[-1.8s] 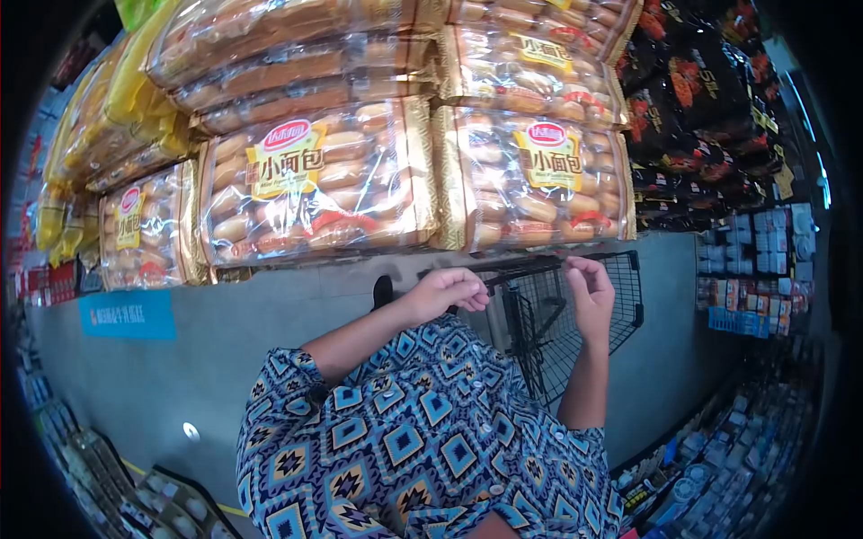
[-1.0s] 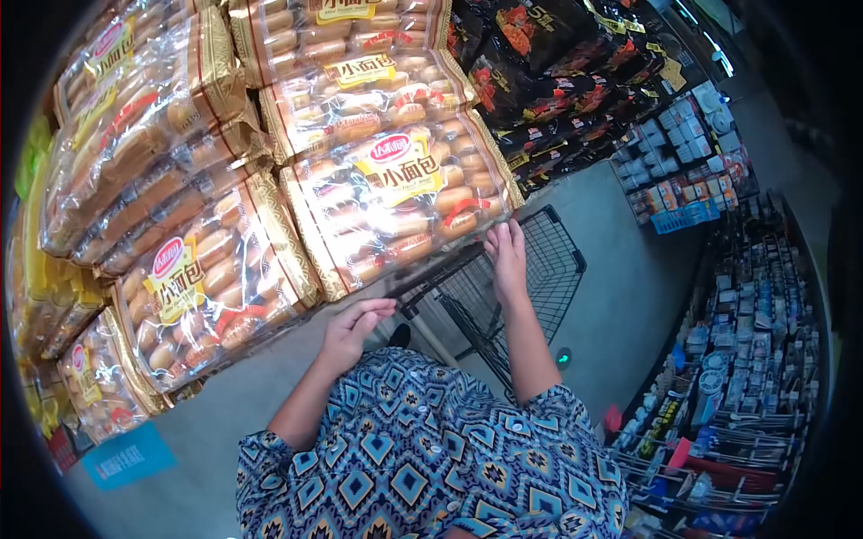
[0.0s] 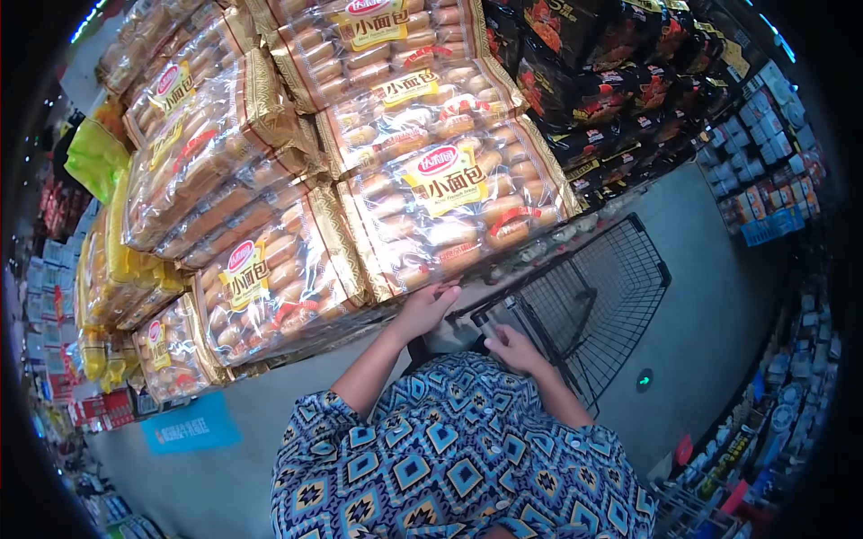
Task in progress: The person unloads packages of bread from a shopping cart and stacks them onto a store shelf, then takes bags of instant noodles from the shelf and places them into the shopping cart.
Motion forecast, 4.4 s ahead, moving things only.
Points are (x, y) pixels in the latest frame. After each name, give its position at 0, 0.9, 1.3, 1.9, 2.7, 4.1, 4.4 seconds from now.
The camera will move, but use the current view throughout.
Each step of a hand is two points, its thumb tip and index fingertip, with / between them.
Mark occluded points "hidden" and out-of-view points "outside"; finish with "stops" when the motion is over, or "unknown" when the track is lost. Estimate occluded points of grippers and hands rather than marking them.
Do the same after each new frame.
black wire shopping cart: (583, 303) (613, 287) (622, 272) (632, 271) (616, 281) (623, 285) (621, 287)
left hand: (458, 293)/(459, 275) (490, 301)/(492, 286) (379, 351)/(386, 344) (300, 350)/(301, 334) (216, 405)/(225, 399) unknown
right hand: (491, 338)/(497, 329) (527, 311)/(532, 306) (543, 295)/(544, 290) (551, 299)/(560, 288) (547, 305)/(552, 308) (553, 311)/(560, 312) (552, 314)/(560, 317)

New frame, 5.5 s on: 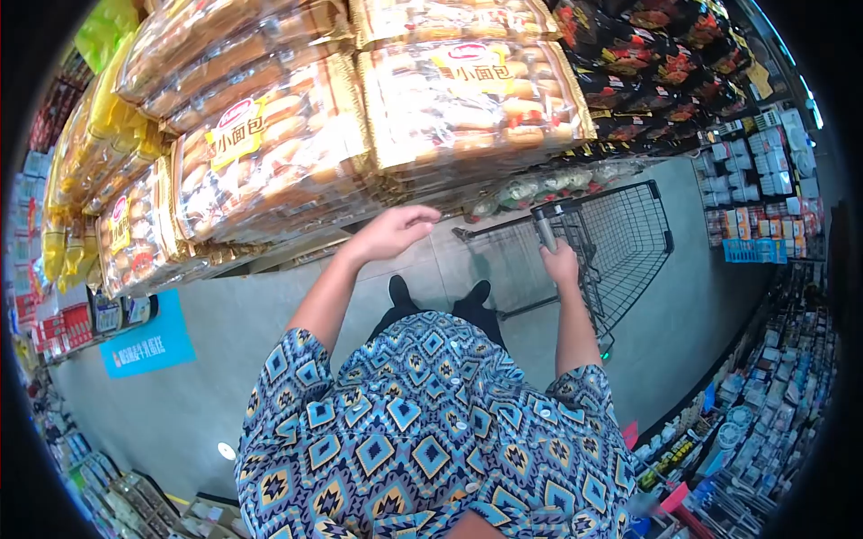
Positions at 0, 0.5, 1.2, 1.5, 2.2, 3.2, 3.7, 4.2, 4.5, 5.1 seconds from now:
black wire shopping cart: (610, 249) (650, 258) (686, 228) (690, 222) (698, 214) (695, 211) (666, 212) stops
left hand: (429, 226)/(436, 217) (509, 205)/(514, 194) (501, 241)/(491, 229) (528, 212)/(524, 199) (599, 202)/(593, 191) (603, 153)/(590, 140) (594, 177)/(580, 164) (560, 173)/(557, 176) (566, 173)/(566, 177) (581, 187)/(578, 191)
right hand: (544, 247)/(553, 244) (566, 250)/(571, 246) (625, 235)/(627, 234) (633, 235)/(637, 233) (627, 228)/(627, 229) (603, 192)/(605, 196) (641, 131)/(632, 133) (629, 92)/(613, 98) (617, 109)/(612, 112) (670, 146)/(676, 148)

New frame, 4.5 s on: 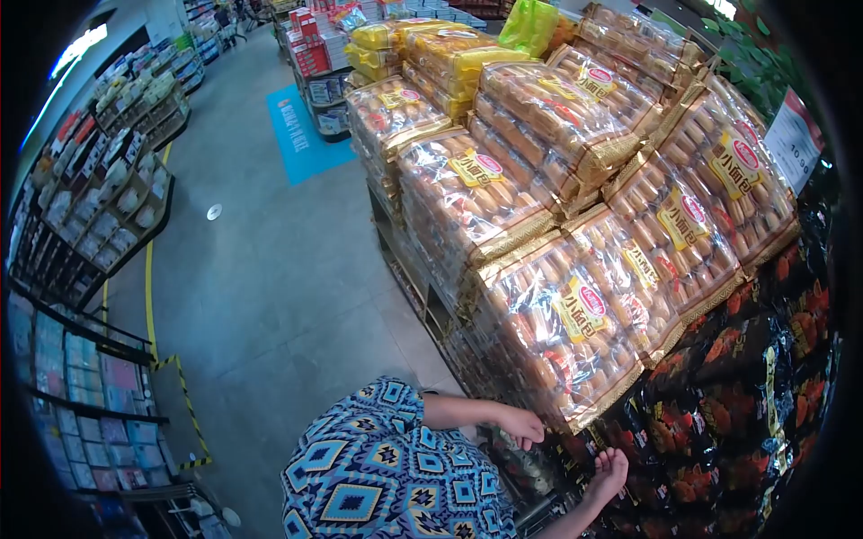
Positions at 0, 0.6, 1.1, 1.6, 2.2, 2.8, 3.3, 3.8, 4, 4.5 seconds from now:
left hand: (540, 438)/(537, 443) (534, 456)/(530, 459) (527, 447)/(525, 449) (526, 448)/(526, 449) (522, 453)/(521, 454) (515, 455)/(518, 455) (515, 460)/(518, 461) (523, 422)/(530, 423) (520, 390)/(522, 397) (513, 361)/(518, 371)
right hand: (622, 456)/(616, 454) (602, 467)/(603, 475) (585, 453)/(585, 459) (578, 461)/(580, 469) (573, 469)/(570, 473) (575, 526)/(575, 528) outside (592, 435)/(600, 412) (612, 352)/(627, 328) (618, 285)/(634, 266)

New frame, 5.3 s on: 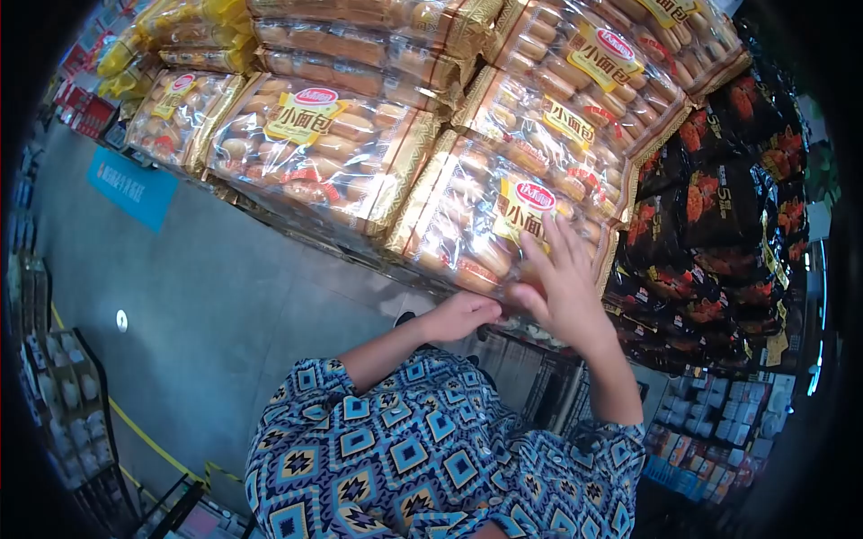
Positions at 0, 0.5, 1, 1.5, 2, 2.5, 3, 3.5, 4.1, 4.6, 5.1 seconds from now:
black wire shopping cart: (566, 391) (566, 391) (566, 391) (597, 388) (579, 374) (521, 354) (504, 323) (535, 372) (548, 413) (560, 417) (583, 433)
left hand: (496, 314)/(507, 318) (508, 312)/(515, 317) (412, 317)/(410, 318) (397, 320)/(398, 317) (342, 321)/(344, 320) (284, 329)/(286, 333) (295, 299)/(297, 303) (314, 282)/(316, 284) (321, 287)/(323, 289) (345, 291)/(346, 292) (375, 308)/(374, 308)
right hand: (520, 290)/(529, 236) (550, 316)/(584, 269) (581, 377)/(605, 369) (561, 365)/(567, 365) (535, 354)/(546, 353) (496, 353)/(507, 359) (474, 335)/(477, 349) (464, 359)/(471, 361) (469, 396)/(477, 402) (482, 427)/(490, 428) (507, 446)/(513, 444)

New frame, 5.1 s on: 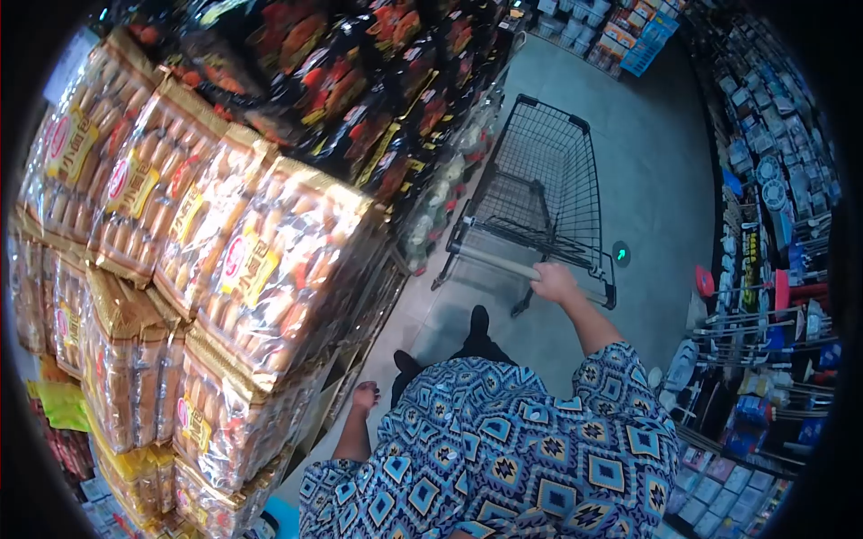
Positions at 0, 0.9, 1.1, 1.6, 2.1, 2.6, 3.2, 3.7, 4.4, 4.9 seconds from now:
black wire shopping cart: (542, 189) (543, 160) (534, 159) (525, 147) (508, 129) stops
black instant noodle multipack bag: (229, 47) (229, 47) (229, 47) (229, 47) (229, 47) (229, 47) (229, 47) (265, 43) (267, 37) (270, 36)
left hand: (375, 383)/(377, 383) (406, 344)/(408, 346) (398, 320)/(399, 321) (387, 309)/(389, 313) (398, 300)/(402, 303) (407, 340)/(408, 342) (398, 319)/(401, 321) (402, 332)/(405, 333) stops
right hand: (534, 283)/(536, 274) (530, 239)/(530, 232) (527, 240)/(527, 234) (511, 235)/(517, 229) (417, 48)/(411, 30) (262, 43)/outside (259, 26)/outside outside outside outside

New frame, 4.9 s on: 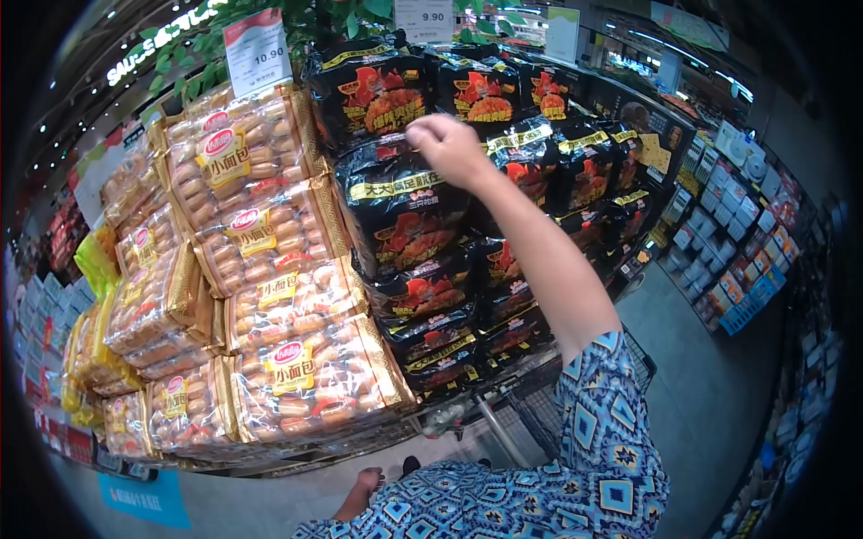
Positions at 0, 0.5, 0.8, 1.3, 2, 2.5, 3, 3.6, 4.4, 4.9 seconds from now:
black instant noodle multipack bag: (405, 210) (405, 210) (405, 210) (407, 211) (400, 200) (390, 230) (461, 416) (494, 400) (495, 409) (475, 420)
left hand: (379, 468)/(381, 469) (382, 471)/(382, 472) (383, 467)/(385, 468) (378, 470)/(380, 471) (375, 467)/(378, 469) (419, 440)/(426, 441) (464, 411)/(482, 406) (447, 383)/(477, 382) (435, 388)/(466, 384) (437, 402)/(455, 393)
right hand: (416, 135)/(417, 130) (475, 145)/(479, 136) (478, 146)/(484, 144) (389, 171)/(397, 153) (404, 141)/(404, 136) (433, 144)/(429, 137) (493, 397)/(488, 392) (571, 380)/(546, 358) (525, 396)/(522, 374) (514, 402)/(510, 401)

